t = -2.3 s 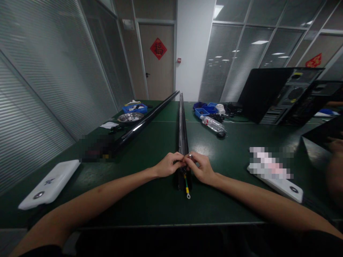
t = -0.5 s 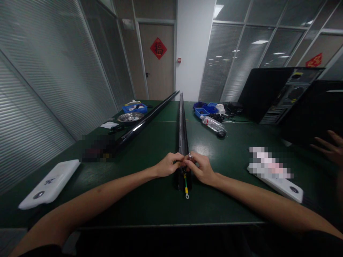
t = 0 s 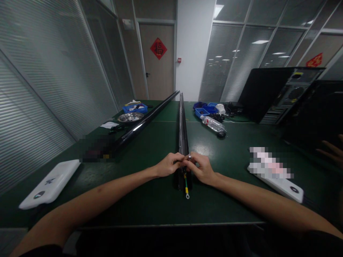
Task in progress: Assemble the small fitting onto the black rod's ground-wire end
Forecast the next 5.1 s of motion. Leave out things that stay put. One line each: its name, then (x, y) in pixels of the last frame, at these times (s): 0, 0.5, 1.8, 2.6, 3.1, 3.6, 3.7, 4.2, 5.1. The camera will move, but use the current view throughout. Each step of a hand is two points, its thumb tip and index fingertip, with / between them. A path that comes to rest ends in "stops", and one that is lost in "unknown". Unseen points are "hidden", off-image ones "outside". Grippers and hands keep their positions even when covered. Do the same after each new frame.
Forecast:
left hand: (181, 166)/(181, 171) (182, 167)/(180, 172) (169, 154)/(177, 152) (170, 158)/(178, 149) stops

